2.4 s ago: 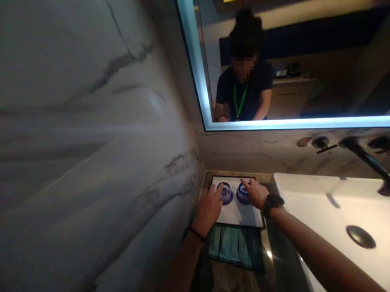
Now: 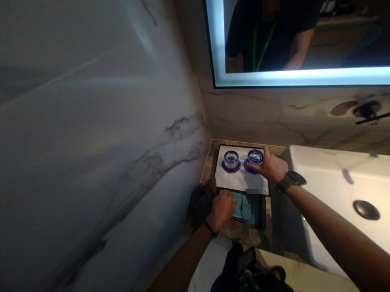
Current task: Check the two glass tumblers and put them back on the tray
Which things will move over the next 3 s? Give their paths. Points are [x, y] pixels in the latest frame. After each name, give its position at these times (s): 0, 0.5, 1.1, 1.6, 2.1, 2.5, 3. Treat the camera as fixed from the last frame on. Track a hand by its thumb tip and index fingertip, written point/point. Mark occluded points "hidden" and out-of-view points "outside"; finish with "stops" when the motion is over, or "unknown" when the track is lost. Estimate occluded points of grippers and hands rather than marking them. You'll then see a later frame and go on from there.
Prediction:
dark gray cloth: [200, 201] [200, 201] [203, 211] [209, 230] [215, 240] [213, 203] [208, 218]
left hand: [234, 199]/[235, 197] [229, 209]/[233, 207] [213, 210]/[210, 196] [220, 248]/[223, 242] [217, 252]/[223, 251] [211, 210]/[217, 202] [201, 222]/[207, 224]
right hand: [250, 164]/[264, 150] [247, 213]/[249, 204] [239, 210]/[236, 199] [239, 223]/[234, 219] [243, 227]/[237, 221] [245, 230]/[237, 221] [246, 230]/[237, 222]

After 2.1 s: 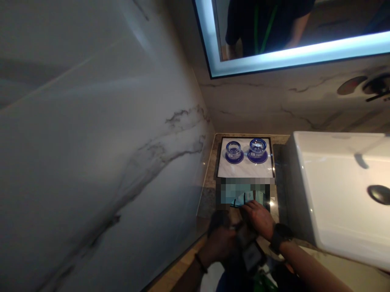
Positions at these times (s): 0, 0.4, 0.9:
dark gray cloth: [221, 225] [218, 192] [214, 206]
left hand: [223, 236]/[229, 235] [216, 199]/[222, 191] [208, 210]/[213, 212]

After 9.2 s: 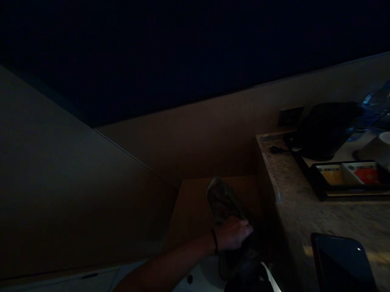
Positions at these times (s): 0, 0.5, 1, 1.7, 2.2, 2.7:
black smartphone: hidden hidden [271, 240] [257, 209] [272, 206] [264, 205]
olive fabric bag: [230, 221] [234, 222] [229, 217] [219, 222] [224, 222] hidden
left hand: [240, 228]/[245, 226] [230, 199]/[237, 197] [237, 224]/[244, 227] [228, 220]/[232, 205] [197, 208]/[204, 203] unknown

